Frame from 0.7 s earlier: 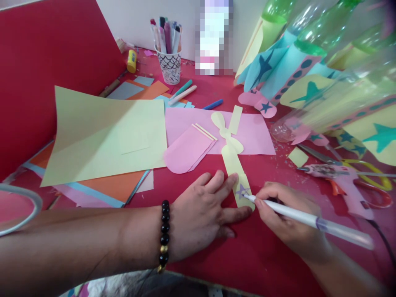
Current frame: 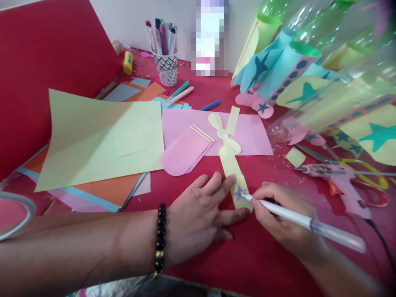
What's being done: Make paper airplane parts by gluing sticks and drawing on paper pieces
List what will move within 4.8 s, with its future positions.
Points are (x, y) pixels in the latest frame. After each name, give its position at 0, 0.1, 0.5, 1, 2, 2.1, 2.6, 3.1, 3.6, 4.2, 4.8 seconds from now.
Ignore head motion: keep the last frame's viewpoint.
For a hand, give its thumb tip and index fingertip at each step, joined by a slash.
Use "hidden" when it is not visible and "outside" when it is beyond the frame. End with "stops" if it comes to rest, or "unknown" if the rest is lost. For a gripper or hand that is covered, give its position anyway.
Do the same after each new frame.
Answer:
white marker with purple tip: (303, 221) (304, 221) (307, 219) (307, 217) (308, 221) (307, 221) (313, 220) (309, 220) (314, 222) stops

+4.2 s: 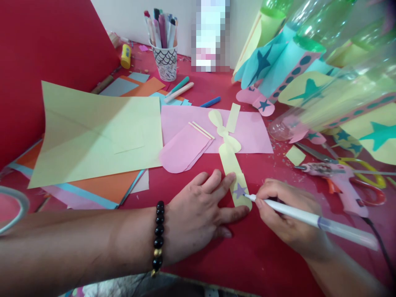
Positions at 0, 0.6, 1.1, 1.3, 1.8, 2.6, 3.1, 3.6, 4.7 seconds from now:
white marker with purple tip: (312, 219) (312, 219) (320, 218) (317, 218) (314, 218) (324, 209) (302, 214) (302, 224) (321, 218)
right hand: (259, 200)/(260, 206) (259, 198)/(262, 205) (265, 200)/(268, 205) (262, 198)/(265, 205) (262, 200)/(265, 207) (267, 194)/(270, 194) (255, 199)/(258, 202) (252, 206)/(256, 212) (264, 194)/(267, 197)

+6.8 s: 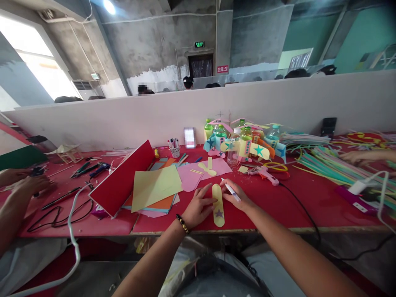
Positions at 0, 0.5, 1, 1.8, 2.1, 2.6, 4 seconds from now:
white marker with purple tip: (231, 191) (233, 189) (236, 186) (234, 193) (228, 197) (223, 195) (232, 190)
rounded yellow paper strip with purple star: (218, 205) (221, 201) (221, 203) (217, 200) (217, 200) (217, 199) (222, 188)
left hand: (214, 207)/(219, 201) (218, 212)/(225, 212) (217, 210)/(224, 211) (215, 206)/(221, 205) (217, 206)/(223, 205) (215, 207)/(223, 205) (218, 191)/(212, 183)
right hand: (220, 194)/(221, 187) (223, 191)/(223, 185) (225, 182)/(226, 182) (223, 197)/(225, 189) (222, 200)/(220, 192) (222, 196)/(217, 193) (224, 191)/(226, 182)

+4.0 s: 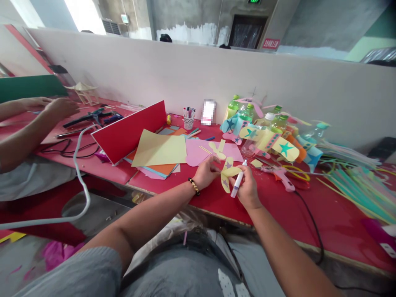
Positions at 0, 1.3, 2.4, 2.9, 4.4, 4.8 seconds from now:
white marker with purple tip: (239, 179) (250, 180) (245, 180) (239, 182) (253, 175) (254, 175)
rounded yellow paper strip with purple star: (227, 174) (228, 177) (220, 181) (220, 188) (232, 173) (233, 172)
pink paper piece with rounded end: (197, 156) (197, 156) (197, 156) (197, 156) (197, 157) (207, 156)
left hand: (223, 175)/(219, 165) (229, 176)/(220, 169) (228, 176)/(222, 168) (229, 178)/(221, 177) (211, 143)/(212, 141) (210, 143)/(208, 142)
right hand: (230, 177)/(235, 169) (235, 174)/(238, 172) (232, 175)/(237, 172) (228, 180)/(233, 176) (242, 172)/(249, 169) (243, 173)/(249, 169)

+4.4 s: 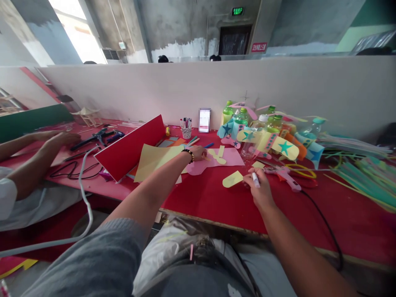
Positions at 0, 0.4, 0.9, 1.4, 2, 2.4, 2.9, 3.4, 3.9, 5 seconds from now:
white marker with purple tip: (255, 179) (256, 179) (252, 165) (245, 176) (251, 185) (247, 186) (255, 185) (271, 205) (255, 205) (255, 206)
rounded yellow paper strip with purple star: (233, 179) (233, 178) (227, 161) (215, 158) hidden hidden hidden hidden hidden hidden
pink paper piece with rounded end: (198, 166) (207, 164) (196, 159) (203, 172) (226, 180) (224, 182) (236, 185) (250, 201) (246, 198) (245, 199)
pink paper piece with rounded end: hidden (206, 166) (198, 160) (204, 174) (222, 182) (221, 184) (221, 189) (218, 185) (227, 197) (226, 198)
left hand: (210, 150)/(210, 148) (208, 151)/(206, 150) (188, 150)/(187, 148) (199, 159)/(199, 158) (212, 157)/(216, 162) (215, 163)/(214, 168) (218, 174)/(213, 173) (219, 184)/(224, 177) (235, 208)/(234, 196) (235, 208)/(237, 196)
right hand: (244, 177)/(250, 173) (244, 177)/(250, 173) (239, 165)/(247, 163) (231, 170)/(238, 171) (233, 181)/(242, 177) (232, 184)/(241, 179) (241, 183)/(248, 180) (261, 198)/(268, 194) (256, 206)/(250, 196) (254, 207)/(250, 197)

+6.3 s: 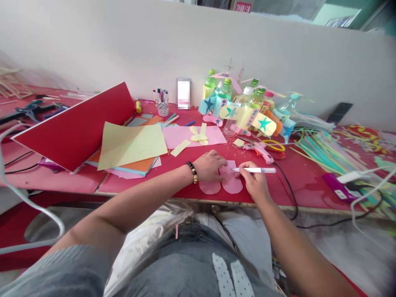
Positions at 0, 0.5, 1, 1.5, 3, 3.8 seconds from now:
white marker with purple tip: (254, 170) (250, 170) (249, 171) (248, 175) (255, 173) (246, 175)
right hand: (241, 167)/(240, 170) (239, 167)/(239, 170) (238, 169)/(239, 172) (236, 174)/(237, 178) (244, 174)/(244, 179) (234, 174)/(234, 176)

